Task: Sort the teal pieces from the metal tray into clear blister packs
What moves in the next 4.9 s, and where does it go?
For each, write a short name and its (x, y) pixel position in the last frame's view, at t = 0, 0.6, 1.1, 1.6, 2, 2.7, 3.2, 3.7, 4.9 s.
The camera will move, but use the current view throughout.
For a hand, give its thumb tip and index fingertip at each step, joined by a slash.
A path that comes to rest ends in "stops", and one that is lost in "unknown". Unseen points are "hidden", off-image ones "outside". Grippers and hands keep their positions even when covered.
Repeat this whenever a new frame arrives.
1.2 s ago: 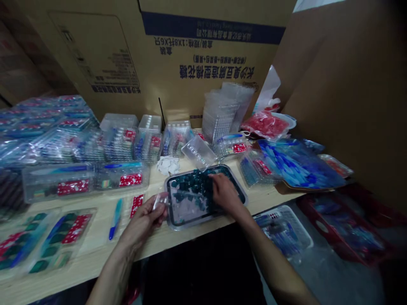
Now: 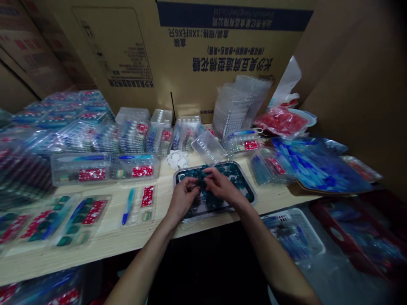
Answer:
small teal square piece: hidden hidden hidden hidden hidden hidden (205, 176) (198, 180) (194, 185)
left hand: (201, 189)/(198, 182) (185, 187)/(185, 180) (177, 182)/(177, 181) (174, 183)/(172, 180) (185, 186)/(189, 184) (181, 191)/(186, 187) (204, 178)/(203, 173) (202, 183)/(199, 176) (195, 186)/(192, 182)
right hand: (205, 180)/(203, 177) (210, 183)/(205, 178) (193, 200)/(178, 185) (199, 209)/(186, 205) (190, 223)/(182, 220) (212, 188)/(208, 183) (210, 177)/(207, 178) (203, 182)/(201, 180) (199, 188)/(194, 182)

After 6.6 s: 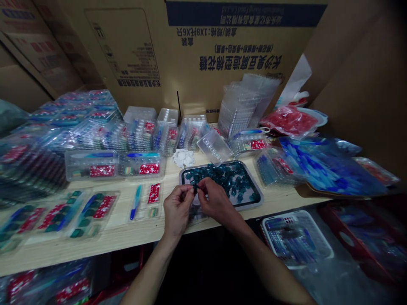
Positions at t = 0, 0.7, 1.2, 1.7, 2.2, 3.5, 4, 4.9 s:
clear plastic blister insert: hidden hidden hidden hidden (186, 214) (184, 209) (184, 210) (182, 205)
small teal square piece: (195, 188) (193, 187) (194, 187) (194, 187) (175, 185) (180, 193) (185, 201) (186, 188)
left hand: (195, 190)/(194, 188) (193, 190)/(192, 188) (195, 193)/(195, 192) (195, 189)/(192, 186) (176, 186)/(174, 182) (182, 191)/(182, 189) (187, 196)/(186, 196) (181, 193)/(190, 192)
right hand: (200, 191)/(198, 188) (199, 190)/(196, 190) (203, 187)/(200, 187) (198, 188)/(195, 189) (201, 212)/(193, 210) (194, 207)/(179, 191) (195, 208)/(188, 209) (195, 223)/(188, 222)

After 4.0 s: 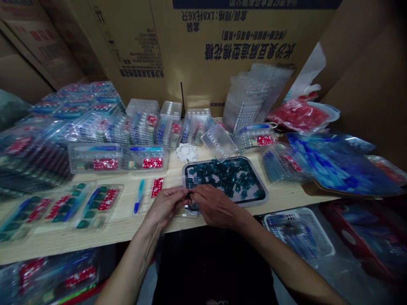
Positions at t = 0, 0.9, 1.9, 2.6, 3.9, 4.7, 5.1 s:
clear plastic blister insert: (189, 206) (186, 200) (184, 191) (184, 191) (184, 191) (187, 195) (186, 195)
small teal square piece: (189, 196) (190, 183) (184, 180) stops
small teal square piece: hidden hidden hidden (194, 190) (192, 195) (190, 189) (182, 186)
left hand: (191, 191)/(190, 191) (185, 188)/(193, 188) (205, 196)/(210, 190) (194, 190)/(194, 185) (193, 196)/(195, 188) (187, 196)/(194, 192) (187, 199)/(192, 191)
right hand: (199, 204)/(191, 204) (198, 217)/(192, 216) (220, 197)/(219, 196) (200, 193)/(195, 191) (198, 196)/(196, 196) (200, 209)/(194, 206) (218, 199)/(212, 194)

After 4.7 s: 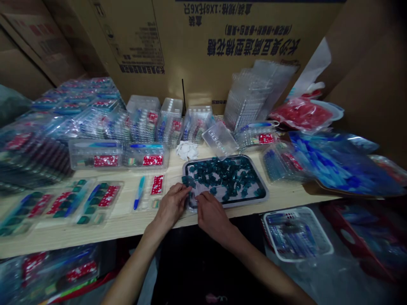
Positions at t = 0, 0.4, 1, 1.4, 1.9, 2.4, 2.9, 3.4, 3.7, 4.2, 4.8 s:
clear plastic blister insert: (187, 192) (186, 193) (185, 193) (184, 194) (185, 192) (183, 188) (180, 187) (180, 187) (180, 187) (178, 189) (178, 192)
small teal square piece: (185, 179) (185, 179) (185, 179) (185, 179) (185, 179) (185, 179) (185, 179) (185, 179) (185, 179) (185, 179) (166, 183)
small teal square piece: (189, 186) (182, 183) (182, 183) (182, 183) (182, 183) (182, 183) (182, 183) (182, 183) (182, 183) (182, 183) (172, 188)
small teal square piece: hidden hidden (200, 184) (182, 186) (188, 194) (180, 188) (180, 188) (180, 188) (180, 188) (180, 188) (180, 193)
small teal square piece: hidden hidden hidden hidden hidden hidden (207, 189) (171, 194) (172, 195) (178, 199) (178, 201)
left hand: (187, 194)/(194, 190) (187, 196)/(191, 189) (203, 185)/(201, 180) (184, 189)/(184, 184) (187, 200)/(193, 198) (185, 199)/(190, 194) (206, 187)/(204, 183) (173, 192)/(173, 190) (174, 196)/(175, 194) (177, 205)/(180, 204) (176, 216)/(182, 206)
right hand: (200, 206)/(193, 203) (217, 196)/(212, 191) (206, 191)/(203, 186) (206, 195)/(202, 190) (199, 204)/(196, 200) (221, 202)/(212, 194) (210, 194)/(206, 186) (195, 198)/(191, 192) (190, 198)/(191, 185) (191, 201)/(189, 182) (192, 200)/(190, 186)

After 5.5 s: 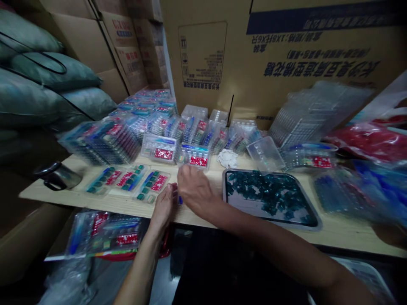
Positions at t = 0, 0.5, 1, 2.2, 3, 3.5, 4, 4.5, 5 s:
blister pack with blue pen and red pieces: (187, 191) (191, 191) (193, 191) (154, 185) (153, 181) stops
clear plastic blister insert: (188, 183) (187, 190) (189, 189) (148, 183) (150, 179) stops
small teal square piece: (199, 178) (186, 177) (188, 177) (154, 172) stops
small teal square piece: (200, 184) (187, 183) (188, 183) (151, 177) (153, 175) stops
small teal square piece: (200, 191) (187, 190) (189, 189) (148, 183) (150, 179) stops
small teal square piece: (201, 198) (186, 197) (188, 196) (143, 188) (147, 184) stops
stack of clear blister inserts: (266, 155) (266, 155) (266, 155) (266, 155) (266, 155) (265, 142) (245, 168) (246, 152) (258, 160)
clear plastic blister insert: hidden hidden hidden hidden hidden hidden hidden (220, 168) (194, 186)
right hand: (186, 179)/(180, 177) (189, 200)/(191, 183) (204, 193)/(200, 185) (162, 197)/(157, 188) (249, 166)/(250, 151) (253, 156)/(265, 137) (244, 171)/(239, 158) (245, 163)/(246, 149) (264, 172)/(258, 160)

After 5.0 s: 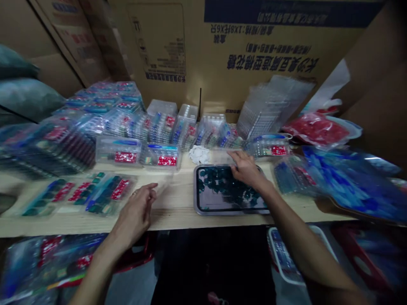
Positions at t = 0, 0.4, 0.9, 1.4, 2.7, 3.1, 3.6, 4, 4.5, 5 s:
clear plastic blister insert: (159, 193) (170, 193) (172, 191) (163, 195) (176, 196) stops
small teal square piece: hidden hidden (203, 182) (153, 185) (179, 184) stops
small teal square piece: hidden hidden hidden hidden (203, 174) (209, 179) (205, 180) (205, 185) (203, 189) (197, 196)
left hand: (154, 203)/(157, 202) (181, 201)/(180, 198) (205, 183)/(203, 179) (155, 185)/(154, 180) (202, 174)/(205, 175) (210, 177)/(207, 178) (208, 182)/(205, 178) (203, 188)/(207, 183) (200, 190)/(205, 183) (196, 193)/(195, 191)
right hand: (232, 167)/(227, 156) (213, 186)/(208, 179) (207, 188)/(201, 179) (183, 227)/(174, 221) (193, 221)/(184, 217) (211, 184)/(210, 179) (209, 184)/(207, 183) (209, 189)/(206, 188) (205, 190)/(205, 195) (201, 195)/(198, 196)

